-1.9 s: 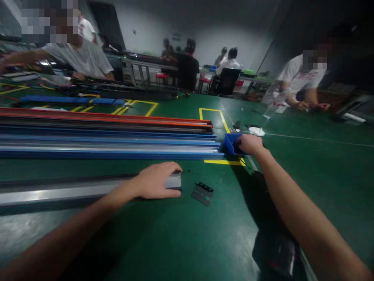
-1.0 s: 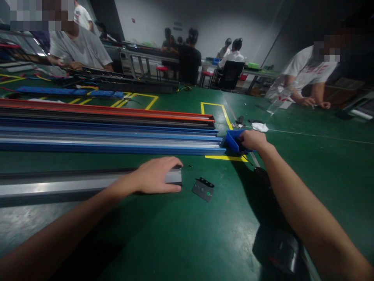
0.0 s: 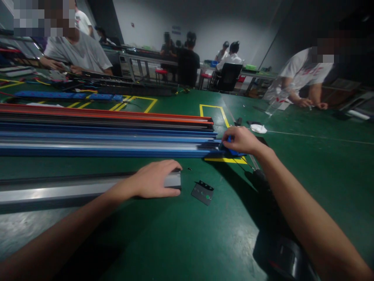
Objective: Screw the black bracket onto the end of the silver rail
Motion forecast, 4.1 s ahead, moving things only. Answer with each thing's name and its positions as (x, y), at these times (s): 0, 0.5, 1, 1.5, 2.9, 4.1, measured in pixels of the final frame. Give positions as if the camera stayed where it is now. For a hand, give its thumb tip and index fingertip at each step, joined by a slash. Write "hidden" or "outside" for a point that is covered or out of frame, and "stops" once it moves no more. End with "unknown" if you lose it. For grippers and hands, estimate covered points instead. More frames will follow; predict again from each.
black bracket: (203, 193) (203, 193) (204, 194) (218, 180) (189, 178) (183, 184)
silver rail: (88, 189) (87, 189) (86, 190) (84, 189) (83, 188) (79, 192)
right hand: (225, 144)/(222, 145) (217, 176)/(213, 177) (206, 193)/(206, 186) (218, 182)/(218, 180) (196, 184)/(191, 173) (203, 160)/(201, 160)

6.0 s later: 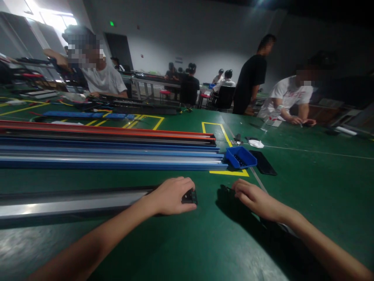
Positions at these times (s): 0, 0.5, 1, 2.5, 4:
silver rail: (93, 204) (80, 204) (89, 205) (88, 203) (117, 203)
small black screw: hidden (211, 171) (214, 171) (221, 187) (225, 192)
right hand: (238, 194)/(237, 201) (213, 173)/(217, 177) (214, 178)/(215, 179) (217, 185)/(212, 182) (228, 189)/(224, 192)

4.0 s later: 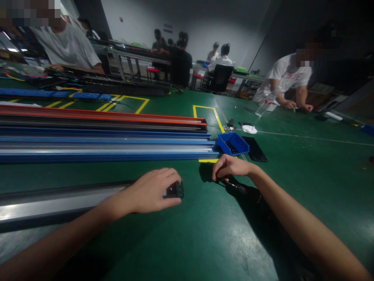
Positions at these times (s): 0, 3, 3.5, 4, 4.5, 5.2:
black bracket: (176, 190) (172, 197) (171, 197) (170, 196) (169, 194) (170, 186)
silver rail: (88, 201) (68, 209) (54, 212) (29, 214) (4, 218) (43, 200)
black cordless drill: (254, 200) hidden hidden (248, 200) (202, 186) (199, 186)
small black screw: (214, 180) hidden hidden (184, 152) hidden hidden
left hand: (180, 201)/(179, 187) (173, 208)/(172, 195) (171, 214)/(178, 177) (84, 218)/(92, 188) (55, 214)/(62, 193) (56, 204)/(65, 188)

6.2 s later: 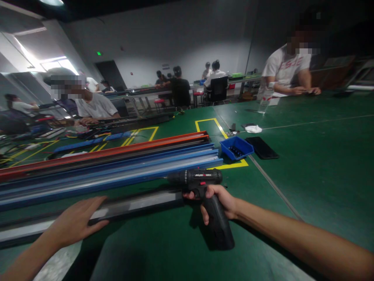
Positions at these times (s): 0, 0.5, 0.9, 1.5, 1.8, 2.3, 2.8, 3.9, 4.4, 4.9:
silver rail: (93, 215) (88, 219) (93, 215) (98, 207) (93, 207) (96, 207) (99, 205) stops
black cordless drill: (206, 192) (218, 185) (235, 187) (237, 183) (246, 184) (247, 186) (246, 190) stops
small black screw: hidden (157, 161) (174, 167) (179, 170) (184, 175) (185, 190) (186, 196) hidden hidden hidden
left hand: (104, 214)/(110, 201) (178, 202)/(181, 186) (186, 207)/(186, 197) (182, 203)/(184, 193) (181, 201)/(184, 187) (180, 202)/(184, 187) (182, 187)/(184, 187) (182, 186)/(184, 183) stops
right hand: (207, 194)/(189, 199) (219, 188)/(204, 186) (239, 195)/(222, 192) (238, 181)/(227, 190) (246, 184)/(234, 192) (246, 187)/(241, 198) (248, 196)/(240, 202) (251, 199)/(240, 203) stops

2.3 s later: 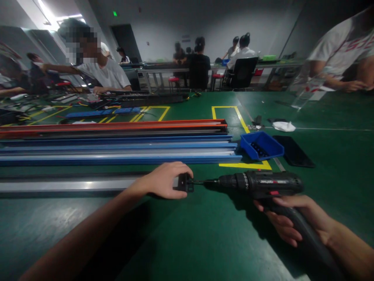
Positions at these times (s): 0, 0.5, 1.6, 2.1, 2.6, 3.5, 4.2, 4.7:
silver rail: (92, 185) (96, 184) (96, 185) (96, 184) (97, 185) (98, 184) (100, 185) (94, 186)
left hand: (185, 195)/(192, 180) (190, 179)/(191, 179) stops
right hand: (272, 198)/(262, 209) (272, 209)/(259, 213) (275, 213)/(258, 214) (275, 213)/(258, 215) (276, 215)/(259, 216) (275, 214)/(259, 215) (277, 212)/(260, 212) (277, 209)/(260, 210)

